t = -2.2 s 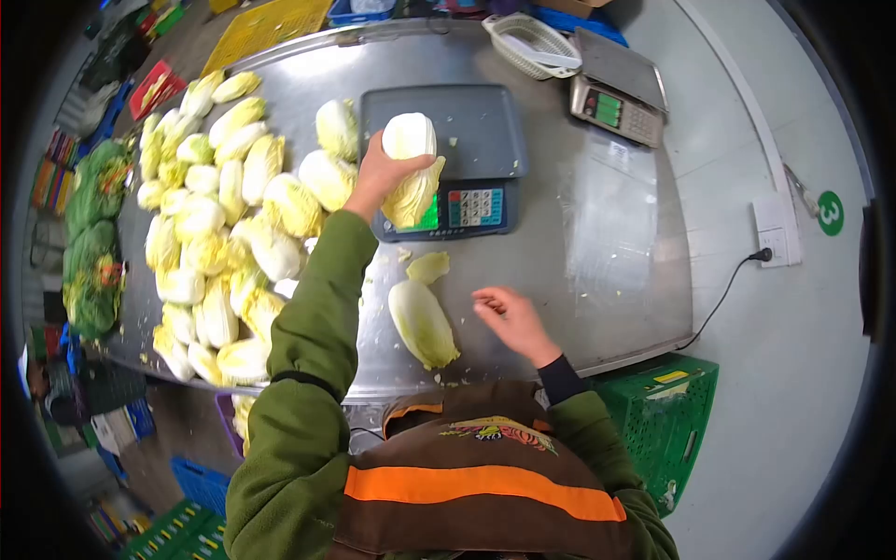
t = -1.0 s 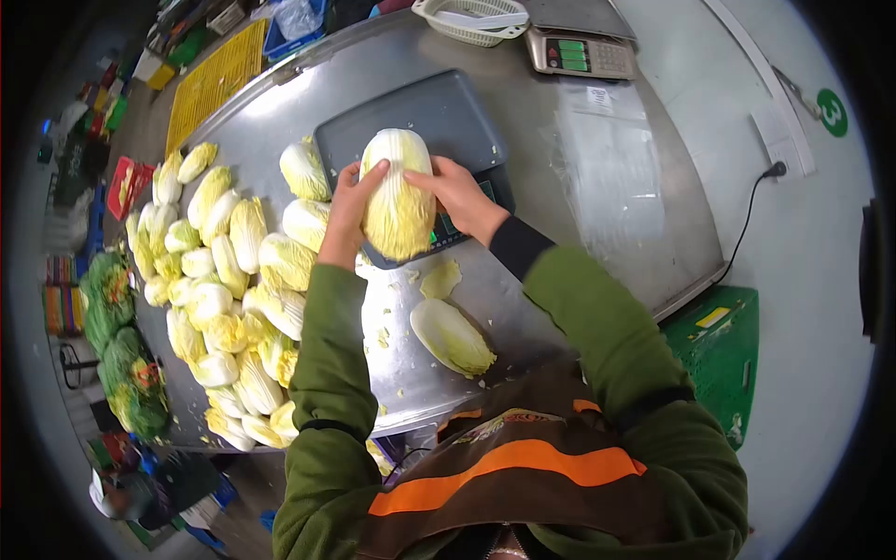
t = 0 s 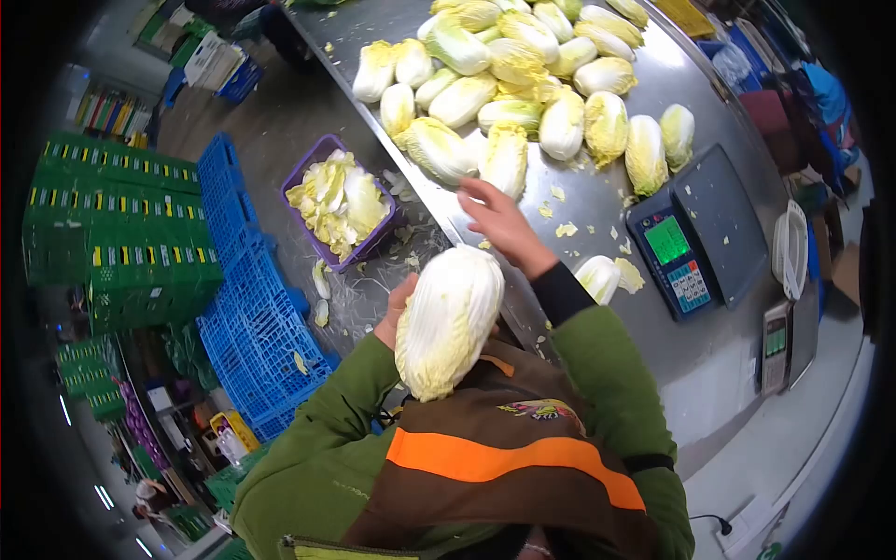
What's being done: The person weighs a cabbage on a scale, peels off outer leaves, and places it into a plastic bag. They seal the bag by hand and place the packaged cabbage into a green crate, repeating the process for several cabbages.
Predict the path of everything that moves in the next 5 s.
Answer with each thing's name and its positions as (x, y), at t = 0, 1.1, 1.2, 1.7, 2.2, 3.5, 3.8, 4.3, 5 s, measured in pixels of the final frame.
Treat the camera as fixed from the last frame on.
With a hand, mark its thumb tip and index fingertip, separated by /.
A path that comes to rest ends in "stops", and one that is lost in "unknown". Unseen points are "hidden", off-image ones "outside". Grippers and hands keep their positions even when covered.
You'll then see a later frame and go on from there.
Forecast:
pale napa cabbage: (449, 321) (394, 360) (396, 365) (568, 287) (667, 481) (669, 461) (667, 448) (666, 441) (668, 413)
clear labeled plastic bag: hidden hidden hidden hidden hidden (688, 425) (694, 433) (665, 433) (647, 409)
large white cabbage leaf: hidden (584, 336) (563, 321) hidden hidden hidden hidden hidden hidden
left hand: (404, 268)/(487, 281) (394, 372)/(433, 354) (391, 377)/(437, 357) (551, 245)/(579, 257) (719, 407)/(715, 399) (688, 446)/(690, 444) (673, 453)/(675, 454) (628, 429)/(670, 398) (622, 393)/(614, 384)
right hand: (459, 198)/(461, 182) (581, 346)/(583, 331) (540, 325)/(548, 303) (603, 316)/(579, 297) (650, 495)/(654, 475) (663, 460)/(663, 451) (657, 444)/(661, 443) (659, 439)/(654, 434) (661, 416)/(651, 413)

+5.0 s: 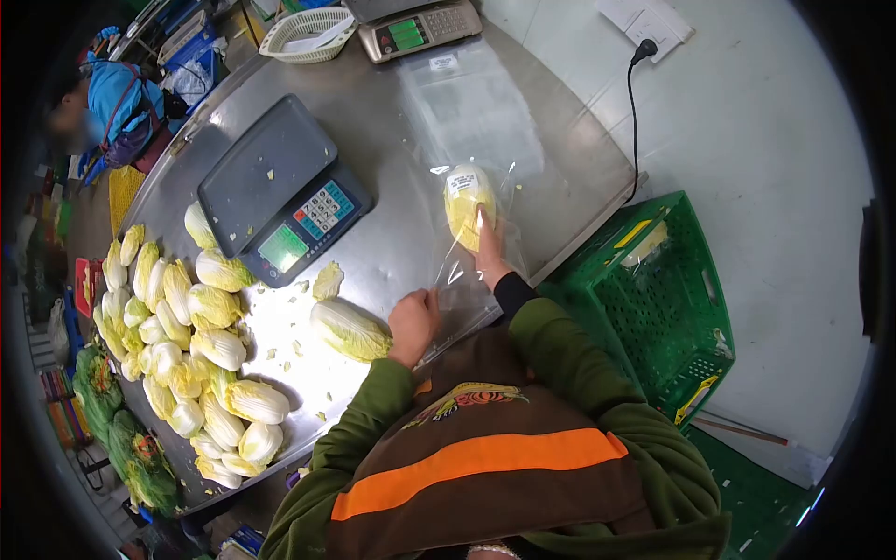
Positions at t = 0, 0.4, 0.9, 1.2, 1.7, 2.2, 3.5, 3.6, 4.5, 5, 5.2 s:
pale napa cabbage: (469, 206) (469, 220) (469, 220) (469, 220) (469, 220) (469, 220) (537, 271) (594, 276) (651, 261) (649, 268) (649, 268)
clear labeled plastic bag: (469, 231) (468, 234) (464, 242) (461, 243) (461, 252) (474, 247) (535, 262) (597, 267) (652, 263) (651, 272) (651, 272)
left hand: (433, 291)/(427, 297) (425, 292)/(418, 299) (414, 294)/(423, 301) (417, 300)/(430, 303) (396, 296)/(398, 271) (423, 289)/(432, 281) (514, 229)/(511, 250) (576, 231)/(569, 251) (546, 249)/(546, 252) (280, 381)/(261, 401) (267, 391)/(260, 420)
right hand: (477, 210)/(484, 210) (476, 298)/(479, 284) (423, 306)/(426, 299) (426, 315)/(427, 312) (561, 365)/(560, 355) (531, 290)/(535, 285) (564, 284)/(554, 264) (610, 295)/(608, 266) (653, 274)/(640, 264) (670, 204)/(676, 193) (547, 170)/(546, 160)

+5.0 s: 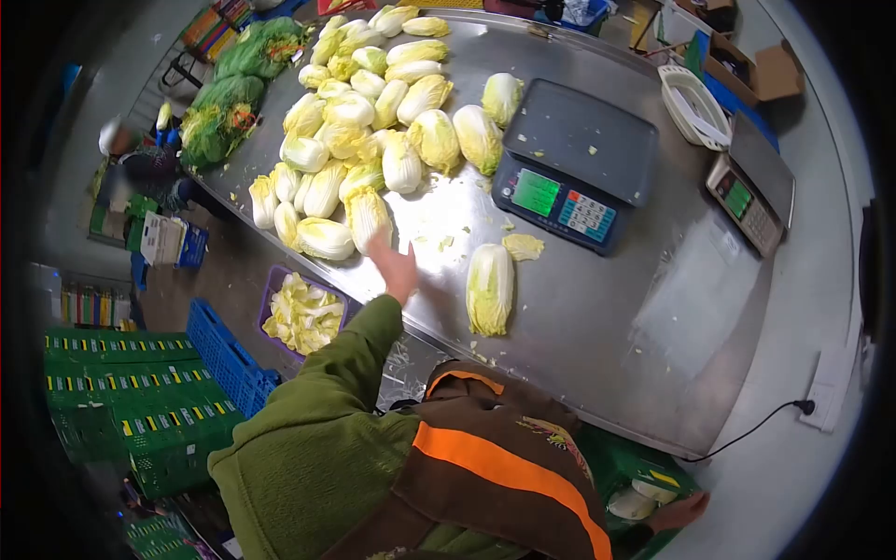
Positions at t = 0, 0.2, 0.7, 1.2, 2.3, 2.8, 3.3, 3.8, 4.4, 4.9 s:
yellow-leafed napa cabbage: (368, 220) (364, 212) (430, 149) (568, 125) (632, 203) (639, 412) (690, 421) (707, 391) (677, 380) (647, 386)
clear labeled plastic bag: hidden hidden hidden hidden hidden (739, 316) (711, 303) (717, 301) (697, 329) (694, 346)
left hand: (410, 241)/(379, 230) (387, 229)/(351, 232) (429, 179)/(427, 167) (543, 113)/(520, 106) (590, 209)/(609, 170) (678, 362)/(685, 361) (708, 285)/(707, 280) (717, 280)/(716, 276) (671, 324)/(672, 321) (665, 356)/(669, 353)
right hand: (702, 493)/(710, 493) (701, 390)/(706, 383) (556, 321)/(559, 316) (553, 357)/(556, 352) (594, 371)/(586, 362) (616, 447)/(606, 419) (669, 460)/(662, 423) (683, 419)/(679, 395) (661, 385)/(656, 372) (626, 387)/(635, 376)

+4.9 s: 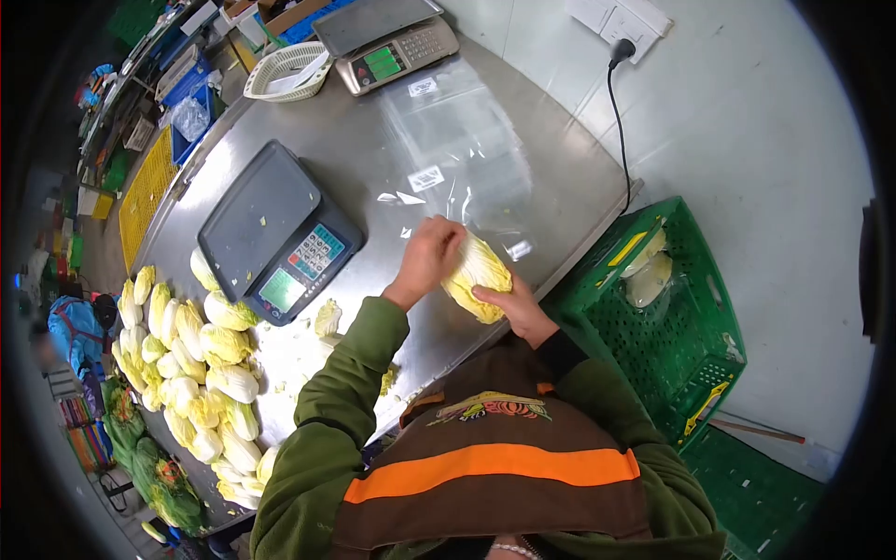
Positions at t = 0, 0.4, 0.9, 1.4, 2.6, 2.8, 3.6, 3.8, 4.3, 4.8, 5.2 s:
yellow-leafed napa cabbage: (476, 276) (466, 273) (448, 275) (432, 279) (404, 282) (411, 269) (421, 278) (421, 278) (421, 278) (435, 329) (453, 359)
clear labeled plastic bag: (451, 210) (427, 198) (424, 254) (419, 256) (421, 303) (421, 295) (421, 307) (420, 309) (424, 314) (425, 344) (442, 367)
left hand: (459, 239)/(458, 234) (441, 261)/(440, 254) (454, 301)/(454, 295) (421, 318)/(420, 311) (423, 363)/(388, 344) (404, 359)/(403, 360) (398, 369)/(409, 371) (398, 368)/(411, 369) (380, 364)/(381, 350) (373, 376)/(365, 378) (402, 384)/(400, 378)
right hand: (477, 291)/(477, 269) (470, 290)/(472, 272) (456, 294)/(457, 274) (450, 282)/(435, 280) (412, 287)/(410, 274) (418, 271)/(417, 260) (406, 381)/(410, 376) (415, 389)/(415, 384) (527, 360)/(522, 352) (500, 352)/(507, 349) (485, 348)/(495, 353)

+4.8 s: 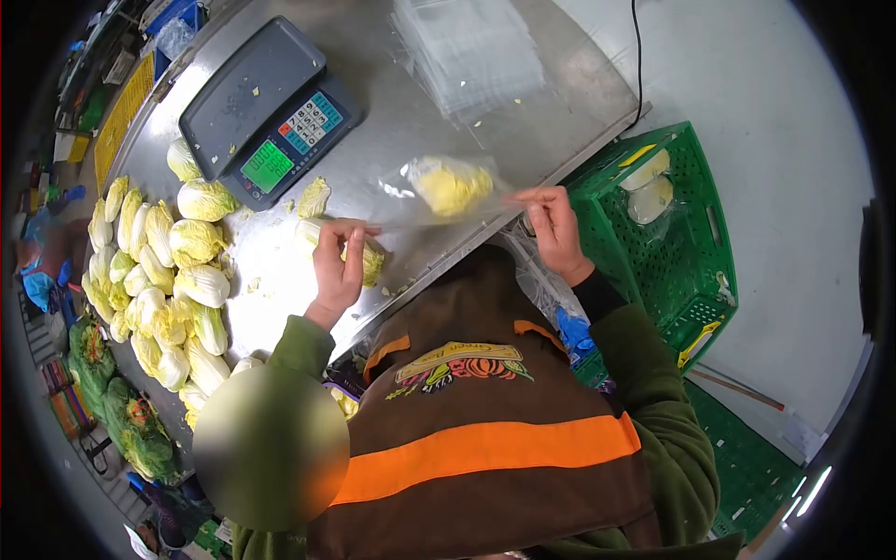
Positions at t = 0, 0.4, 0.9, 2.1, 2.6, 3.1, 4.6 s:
yellow-leafed napa cabbage: (449, 186) (456, 240) (449, 207) (663, 224) hidden hidden (659, 233)
white napa cabbage: (203, 284) (203, 284) (203, 284) (203, 284) (203, 284) (203, 289) (228, 110)
clear labeled plastic bag: (441, 193) (445, 245) (449, 209) (664, 223) hidden hidden (660, 235)
left hand: (373, 237)/(363, 239) (396, 268)/(394, 262) (401, 196)/(402, 196) (525, 208)/(522, 207) (231, 294)/(227, 313) (194, 297)/(206, 281) (219, 113)/(224, 120)
right hand: (526, 210)/(532, 209) (494, 227)/(503, 236) (484, 211)/(479, 194) (670, 232)/(664, 224) (605, 97)/(602, 90) (382, 171)/(380, 166) (381, 180)/(382, 176)

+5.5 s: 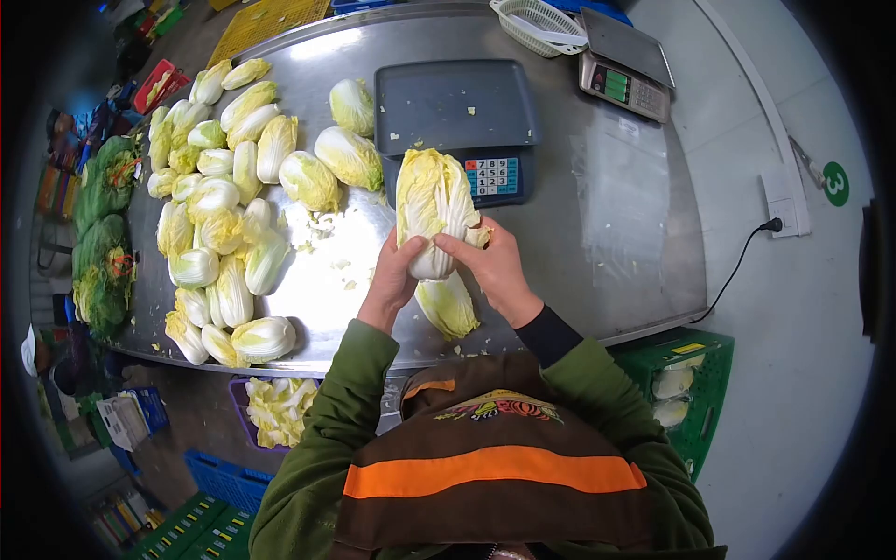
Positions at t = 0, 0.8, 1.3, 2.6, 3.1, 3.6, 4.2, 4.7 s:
white napa cabbage: (433, 210) (428, 231) (414, 245) (339, 360) (406, 337) (522, 324) (663, 304) (670, 253)
left hand: (419, 238)/(422, 213) (407, 261)/(424, 245) (395, 265)/(411, 251) (314, 362)/(351, 339) (382, 357)/(404, 338) (504, 354)/(506, 284) (636, 173)/(633, 168) (628, 197)/(626, 194)
right hand: (442, 238)/(448, 222) (438, 262)/(435, 239) (419, 275)/(417, 253) (330, 359)/(316, 350) (296, 267)/(277, 234) (542, 342)/(515, 296) (687, 329)/(656, 310) (684, 273)/(667, 257)

